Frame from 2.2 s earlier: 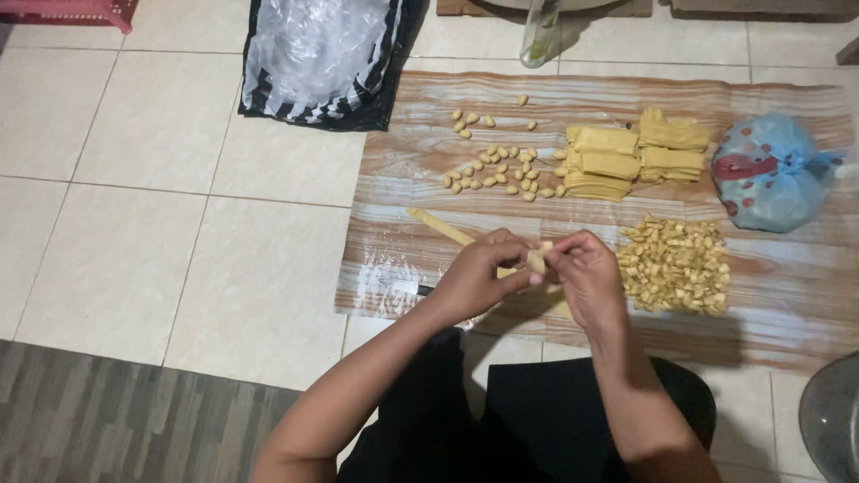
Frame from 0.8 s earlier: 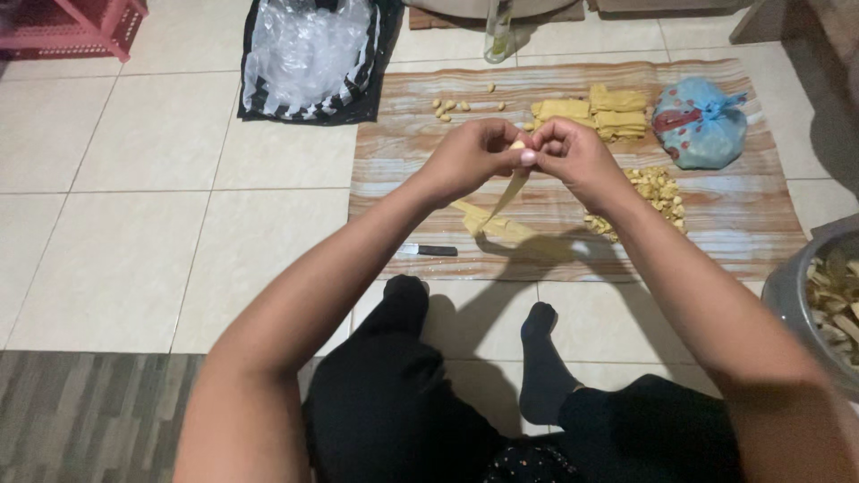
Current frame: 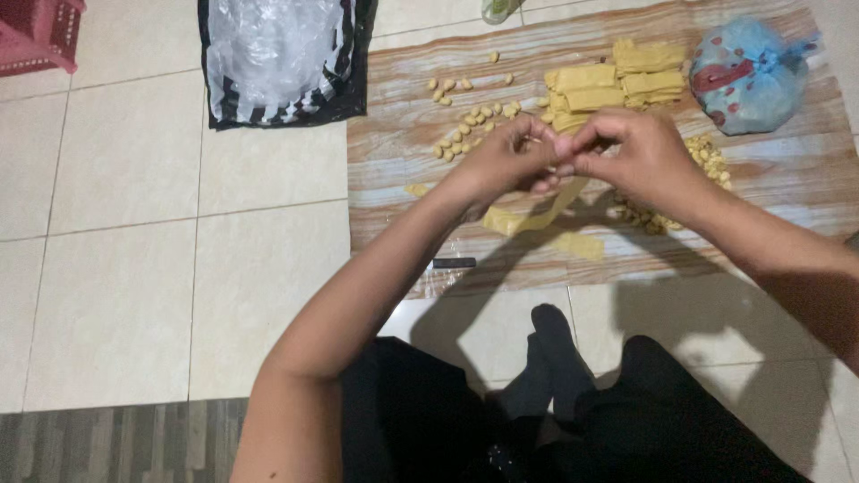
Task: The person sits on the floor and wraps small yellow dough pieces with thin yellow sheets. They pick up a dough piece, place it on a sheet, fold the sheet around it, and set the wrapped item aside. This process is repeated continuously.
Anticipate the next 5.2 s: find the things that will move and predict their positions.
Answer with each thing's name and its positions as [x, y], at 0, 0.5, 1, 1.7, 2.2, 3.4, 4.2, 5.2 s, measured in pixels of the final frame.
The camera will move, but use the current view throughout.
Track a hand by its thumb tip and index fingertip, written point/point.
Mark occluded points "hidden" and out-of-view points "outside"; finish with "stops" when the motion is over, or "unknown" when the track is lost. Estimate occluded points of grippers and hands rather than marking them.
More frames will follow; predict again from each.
thin yellow dough strip: [548, 212] [568, 221] [564, 175] [542, 150] [556, 148] [559, 152] [571, 165] [559, 165]
small yellow dough piece: hidden hidden hidden hidden hidden [557, 151] [567, 165] [552, 168]
left hand: [563, 155]/[553, 148] [575, 164]/[582, 160] [572, 175]/[579, 181] [550, 160]/[539, 162] [558, 164]/[554, 152] [559, 148]/[565, 141] [563, 161]/[555, 152] [554, 154]/[545, 155]
right hand: [572, 163]/[571, 152] [587, 204]/[587, 205] [635, 124]/[633, 118] [642, 133]/[651, 124] [679, 156]/[681, 157] [560, 164]/[557, 141] [562, 176]/[565, 169] [562, 175]/[560, 153]

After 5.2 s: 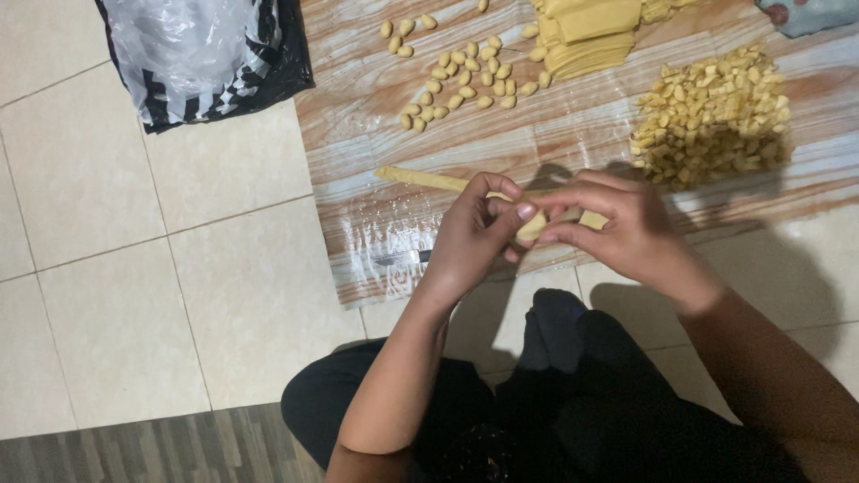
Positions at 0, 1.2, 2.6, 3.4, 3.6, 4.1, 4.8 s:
thin yellow dough strip: [540, 224] [569, 226] [515, 198] [517, 213] [500, 213] [496, 201] [534, 227]
small yellow dough piece: hidden hidden hidden [479, 438] [525, 216] [517, 200] [516, 231]
left hand: [532, 209]/[523, 200] [542, 221]/[542, 206] [519, 203]/[517, 207] [525, 229]/[516, 209] [548, 270]/[541, 247] [520, 214]/[515, 190] [516, 216]/[506, 188]
right hand: [543, 241]/[539, 209] [556, 236]/[562, 227] [588, 249]/[583, 240] [544, 425]/[514, 404] [531, 218]/[539, 208] [534, 224]/[531, 200] [524, 253]/[536, 204]

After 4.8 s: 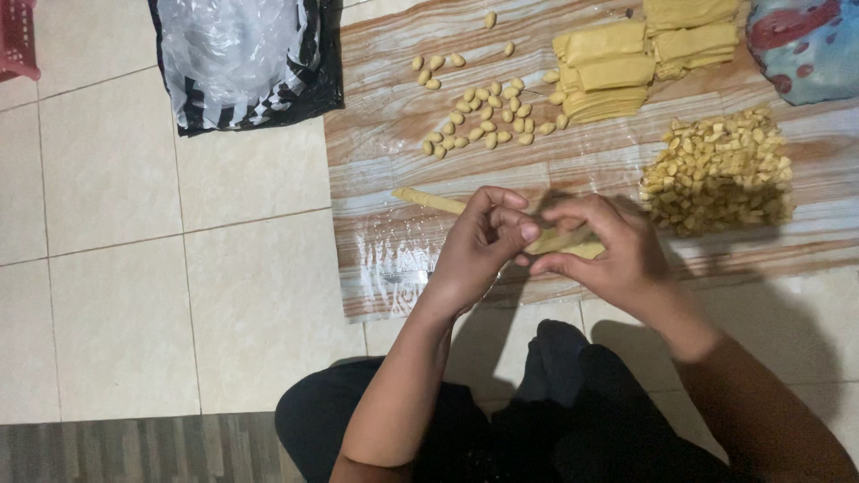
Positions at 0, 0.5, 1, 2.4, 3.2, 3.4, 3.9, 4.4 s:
thin yellow dough strip: [550, 241] [558, 245] [556, 242] [567, 216] [541, 205] [549, 221] [566, 243] [557, 232]
small yellow dough piece: hidden hidden hidden hidden [548, 219] [545, 220] [542, 247] [554, 230]
left hand: [535, 229]/[526, 205] [557, 257]/[556, 232] [535, 232]/[528, 218] [548, 201]/[553, 197] [544, 207]/[533, 186] [554, 236]/[555, 216] [545, 228]/[546, 230] [557, 238]/[560, 210]
right hand: [539, 265]/[553, 221] [557, 254]/[551, 227] [546, 259]/[544, 227] [656, 135]/[661, 139] [554, 227]/[554, 208] [551, 237]/[558, 198] [559, 256]/[562, 233] [563, 244]/[557, 211]

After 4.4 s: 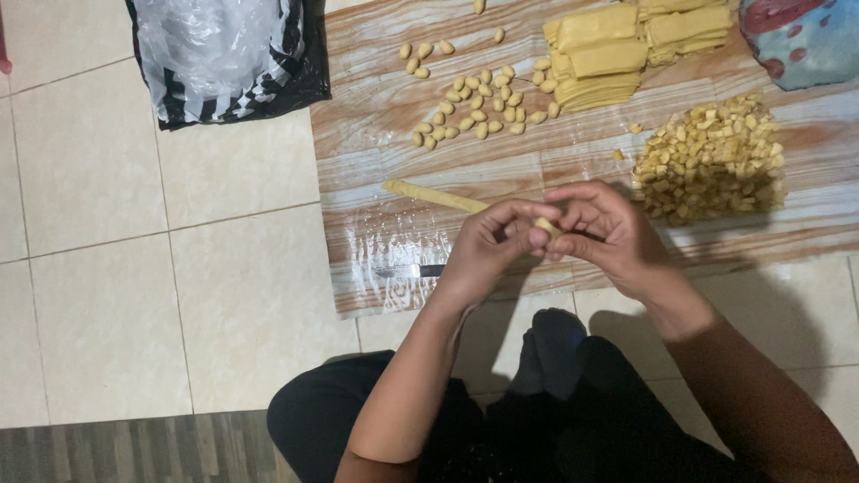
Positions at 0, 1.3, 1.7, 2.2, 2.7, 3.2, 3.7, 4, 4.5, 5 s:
thin yellow dough strip: [549, 229] [540, 234] [534, 237] [521, 210] [544, 222] [554, 230] [555, 230] [560, 232] [577, 230] [549, 227]
small yellow dough piece: [617, 154] [617, 154] [587, 179] [535, 208] [543, 212] [552, 221] hidden hidden hidden hidden
left hand: [549, 236]/[552, 207] [541, 245]/[529, 243] [541, 248]/[524, 249] [535, 220]/[522, 208] [535, 228]/[538, 214] [545, 238]/[549, 226] [542, 227]/[535, 206] [541, 230]/[540, 227] [551, 189]/[566, 177] [554, 233]/[554, 230]
right hand: [555, 242]/[549, 207] [563, 196]/[563, 190] [592, 185]/[589, 181] [545, 217]/[538, 210] [535, 239]/[539, 222] [554, 235]/[555, 221] [548, 238]/[551, 224] [548, 239]/[552, 228] [566, 224]/[567, 220] [618, 135]/[633, 123]

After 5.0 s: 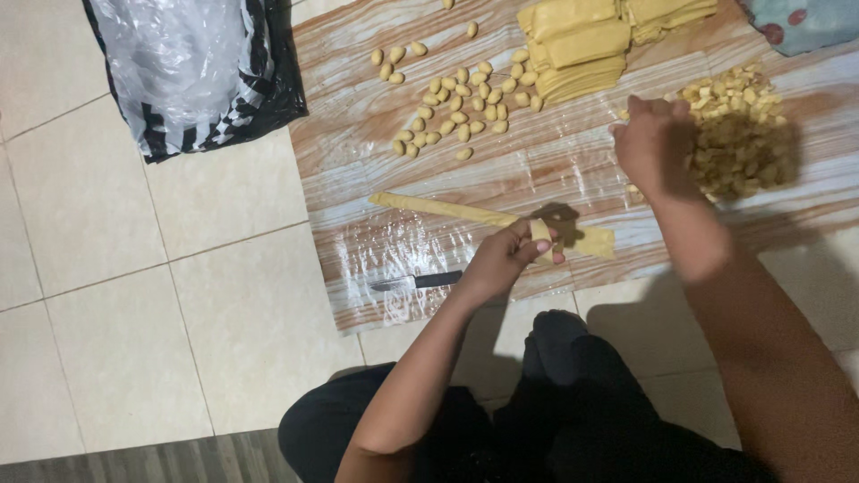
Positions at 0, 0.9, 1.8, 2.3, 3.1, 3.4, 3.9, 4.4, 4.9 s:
thin yellow dough strip: [541, 236] [533, 224] [566, 265] [544, 243] [572, 275] [546, 217] [562, 221] [564, 235] [533, 232]
small yellow dough piece: [623, 114] [531, 227] [536, 232] [534, 242] [530, 236] [531, 247] hidden hidden hidden
left hand: [546, 243]/[547, 238] [542, 235]/[541, 218] [543, 248]/[542, 218] [536, 237]/[528, 197] [543, 243]/[547, 221] [546, 256]/[541, 244] [566, 242]/[559, 228] [568, 253]/[551, 247] [524, 213]/[500, 185]
right hand: [611, 127]/[626, 112] [539, 234]/[542, 205] [550, 232]/[553, 217] [546, 252]/[528, 221] [548, 248]/[549, 236] [543, 261]/[546, 252] [573, 212]/[573, 209] [680, 140]/[679, 144] [545, 226]/[542, 205]

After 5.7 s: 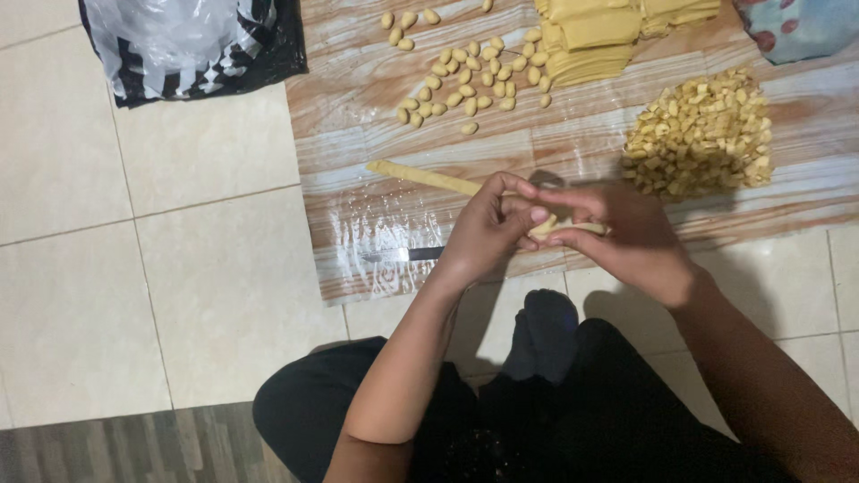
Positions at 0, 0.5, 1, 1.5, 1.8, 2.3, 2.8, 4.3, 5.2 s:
thin yellow dough strip: [564, 227] [542, 221] [542, 226] [569, 228] [543, 201] [541, 198] [529, 188] [535, 217] hidden
small yellow dough piece: hidden hidden hidden hidden hidden hidden [529, 188] [531, 220] hidden
left hand: [543, 212]/[534, 199] [548, 231]/[555, 214] [530, 211]/[525, 199] [540, 212]/[547, 205] [547, 218]/[535, 211] [541, 216]/[531, 199] [538, 201]/[526, 182] [529, 208]/[535, 194] [525, 212]/[539, 205]
right hand: [549, 241]/[554, 213] [553, 231]/[551, 194] [539, 236]/[541, 211] [547, 233]/[550, 226] [569, 185]/[567, 178] [607, 122]/[617, 122] [536, 196]/[541, 178] [554, 221]/[562, 209] [527, 240]/[533, 186]

